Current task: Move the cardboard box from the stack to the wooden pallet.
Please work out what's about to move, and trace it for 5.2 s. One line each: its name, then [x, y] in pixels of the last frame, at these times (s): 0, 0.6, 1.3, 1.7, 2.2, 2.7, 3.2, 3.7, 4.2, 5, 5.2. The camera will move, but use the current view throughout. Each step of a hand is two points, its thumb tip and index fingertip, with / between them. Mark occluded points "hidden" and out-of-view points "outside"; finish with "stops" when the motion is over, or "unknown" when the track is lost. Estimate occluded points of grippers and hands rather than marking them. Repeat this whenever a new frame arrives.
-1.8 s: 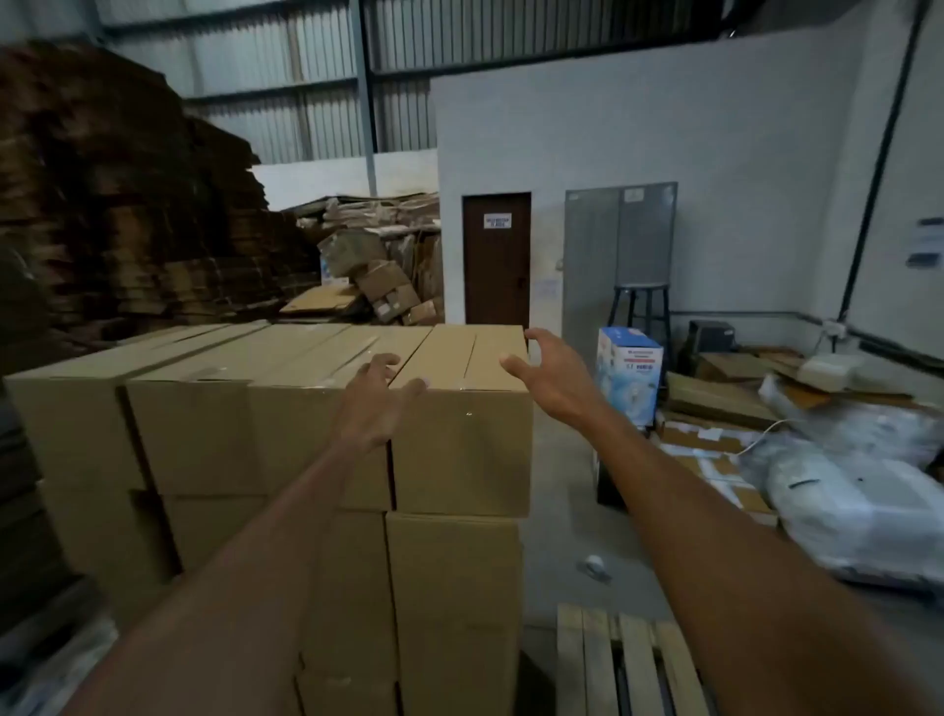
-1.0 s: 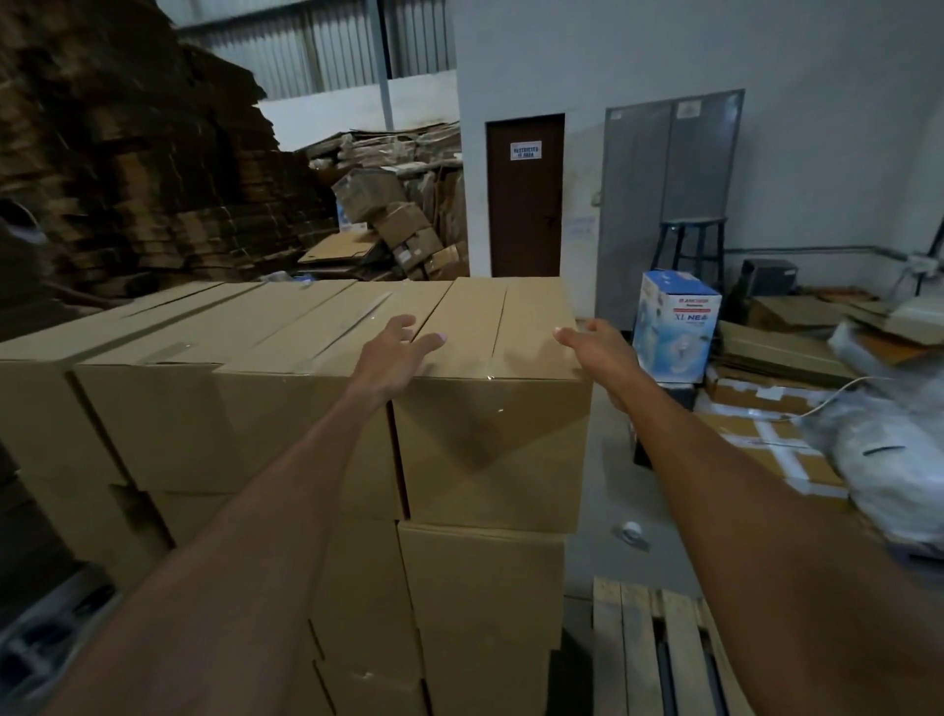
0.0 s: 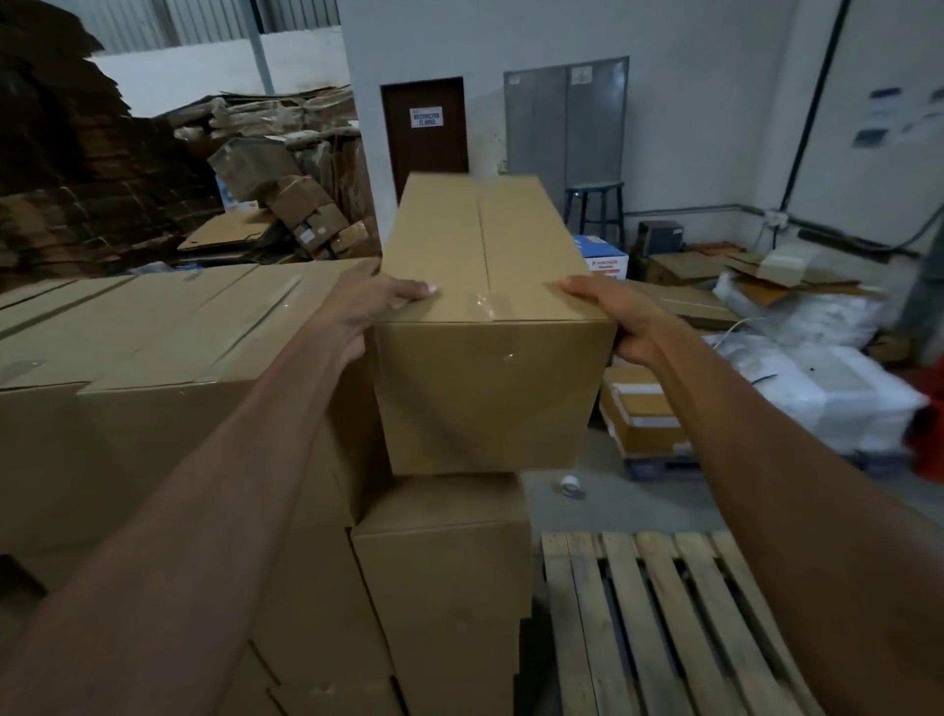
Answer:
brown cardboard box: [490, 325] [693, 396] [627, 564] [602, 589] [599, 599] [598, 594] stops
brown cardboard box: [214, 391] [214, 391] [214, 391] [214, 391] [214, 391] [214, 391] [214, 391] [214, 391] [214, 391] [320, 397] [331, 392]
left hand: [439, 288]/[411, 268] [663, 406]/[621, 371] [615, 599]/[575, 564] [591, 628]/[554, 592] [582, 642]/[553, 604] [582, 636]/[548, 603] [610, 560]/[595, 545] [561, 398]/[547, 379] [216, 355]/[202, 334] [134, 340]/[123, 321] [154, 331]/[141, 313]
right hand: [556, 284]/[562, 290] [776, 393]/[771, 382] [675, 592]/[674, 572] [643, 624]/[644, 604] [636, 634]/[641, 612] [636, 634]/[641, 622] [652, 541]/[651, 535] [621, 388]/[620, 385] [356, 339]/[359, 341] [283, 344]/[306, 343] [305, 343]/[310, 342]

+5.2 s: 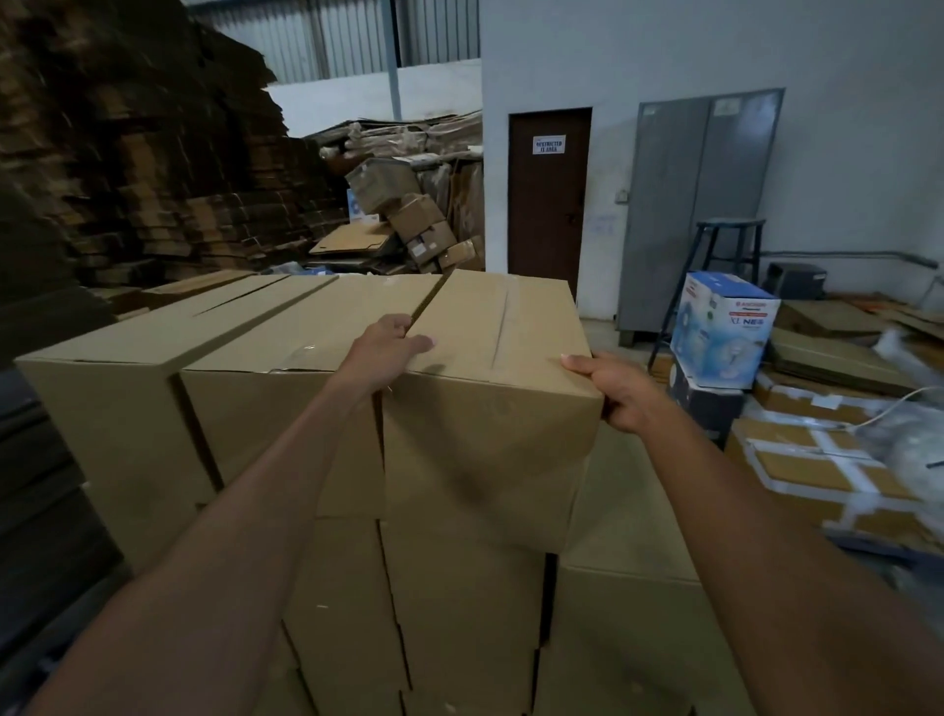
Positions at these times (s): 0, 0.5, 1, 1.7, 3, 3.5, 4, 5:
brown cardboard box: [490, 406] [506, 397] [588, 342] outside outside outside [923, 710] outside
left hand: [435, 335]/[411, 316] [465, 330]/[436, 325] [527, 316]/[509, 280] outside outside outside/[906, 702] outside/[858, 714] outside
right hand: [560, 363]/[563, 362] [577, 347]/[573, 357] [685, 314]/[680, 294] outside outside outside outside outside

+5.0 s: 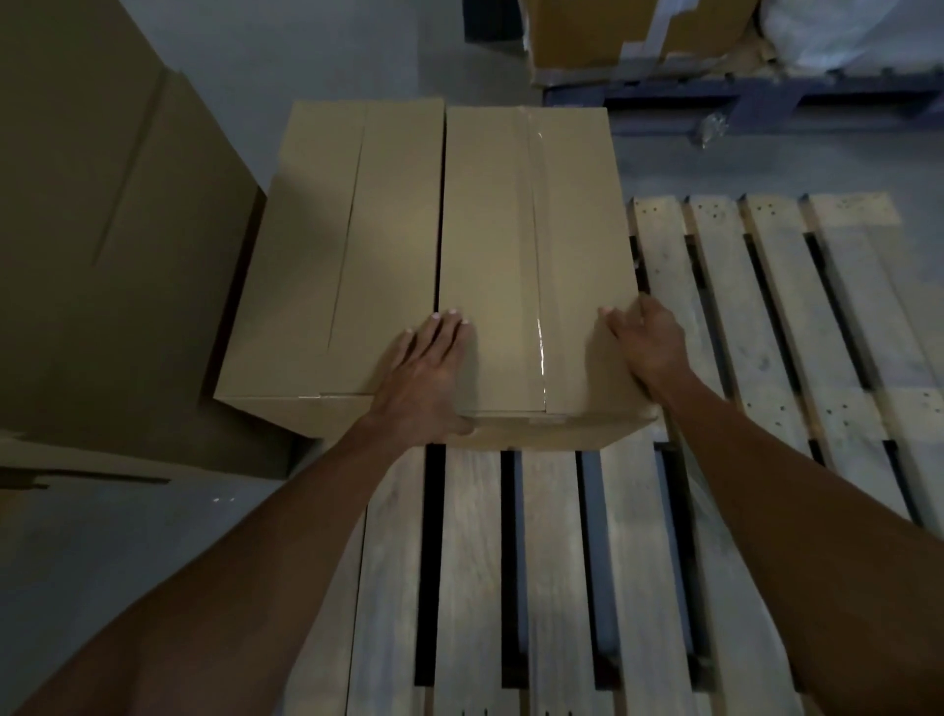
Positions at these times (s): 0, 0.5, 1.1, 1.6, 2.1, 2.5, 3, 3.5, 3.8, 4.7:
brown cardboard box: [537, 281] [536, 272] outside stops
left hand: [479, 427]/[465, 316] [480, 407]/[463, 310] unknown
right hand: [611, 303]/[625, 300] [621, 291]/[629, 279] unknown

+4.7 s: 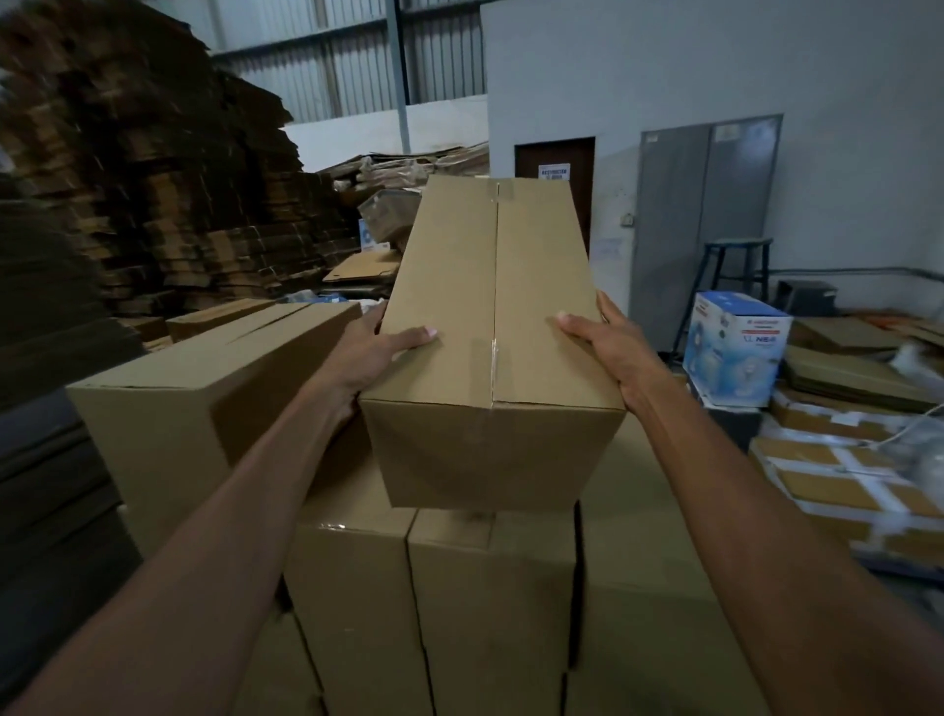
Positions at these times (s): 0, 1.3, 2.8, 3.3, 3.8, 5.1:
brown cardboard box: [491, 347] hidden outside outside outside outside
left hand: [436, 326]/[397, 299] outside outside outside outside outside

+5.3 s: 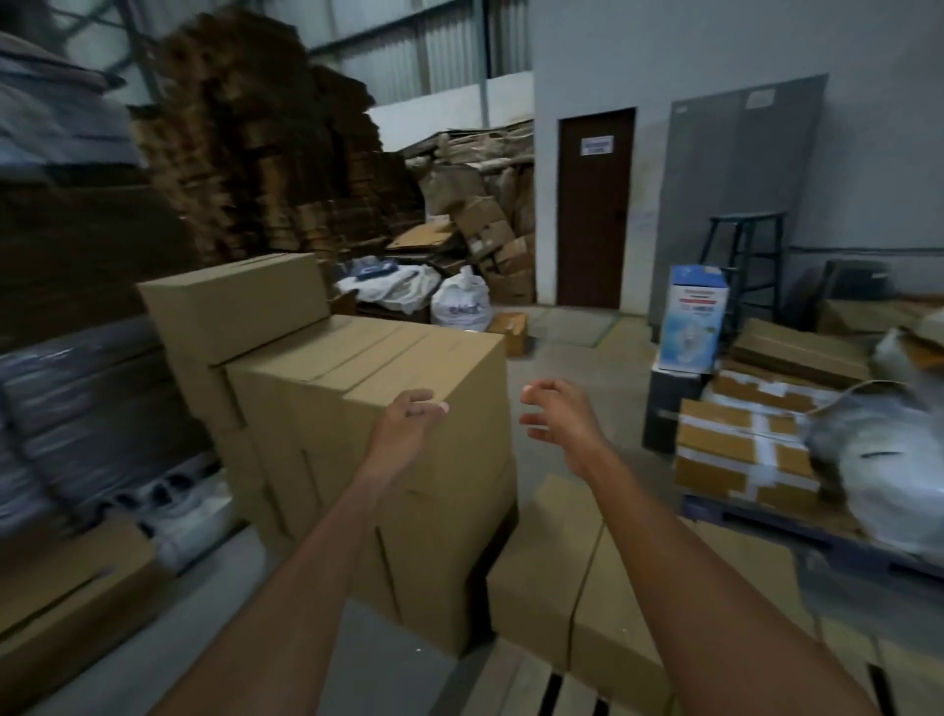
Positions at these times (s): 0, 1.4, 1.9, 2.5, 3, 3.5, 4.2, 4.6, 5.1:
brown cardboard box: [239, 306] [239, 306] [239, 306] [221, 315] [221, 310] [294, 299] [519, 472] [726, 590] [911, 643]
left hand: [445, 406]/[434, 399] [117, 329]/[119, 330] [121, 270]/[125, 268] [161, 274]/[166, 279] [153, 270]/[157, 271] [200, 267]/[219, 252] [414, 412]/[463, 380] [634, 500]/[662, 467] [826, 557]/[818, 514]
right hand: [523, 392]/[523, 393] [168, 329]/[167, 330] [170, 278]/[176, 282] [181, 268]/[209, 277] [181, 270]/[205, 270] [239, 268]/[270, 268] [451, 456]/[518, 475] [742, 568]/[841, 607] outside

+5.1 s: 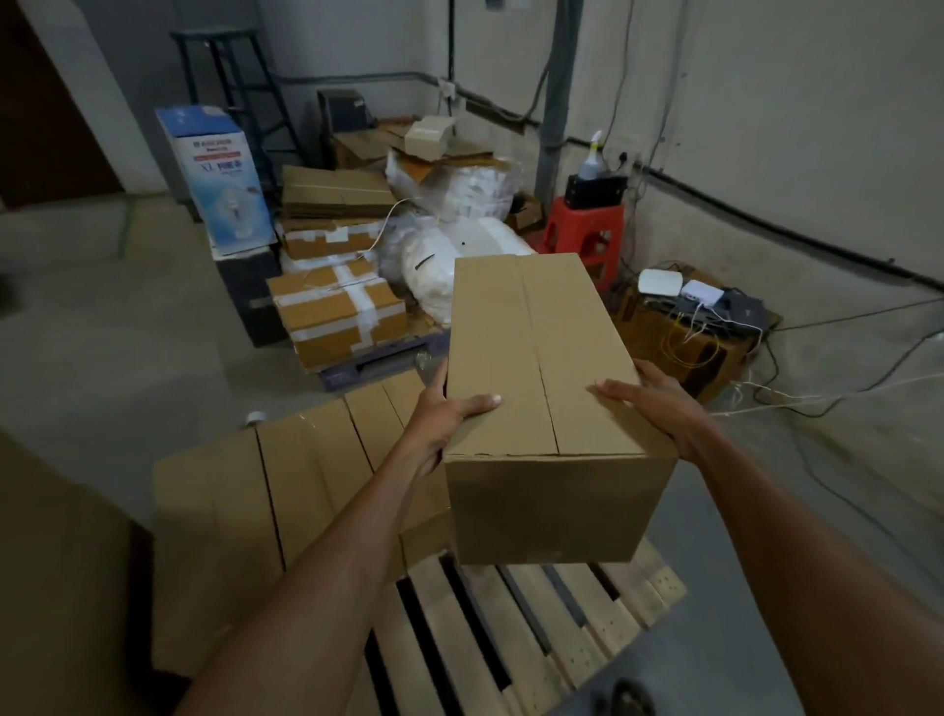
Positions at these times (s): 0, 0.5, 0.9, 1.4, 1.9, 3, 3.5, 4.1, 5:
brown cardboard box: [549, 413] [592, 411] [542, 404] [499, 419] [496, 426] [474, 415] stops
left hand: [501, 399]/[473, 360] [585, 417]/[535, 400] [542, 420]/[503, 410] [491, 442]/[464, 432] [489, 455]/[470, 444] [322, 505]/[303, 499] unknown
right hand: [599, 381]/[619, 361] [632, 395]/[627, 378] [577, 401]/[573, 386] [531, 421]/[527, 406] [528, 433]/[522, 416] [430, 376]/[425, 373] unknown

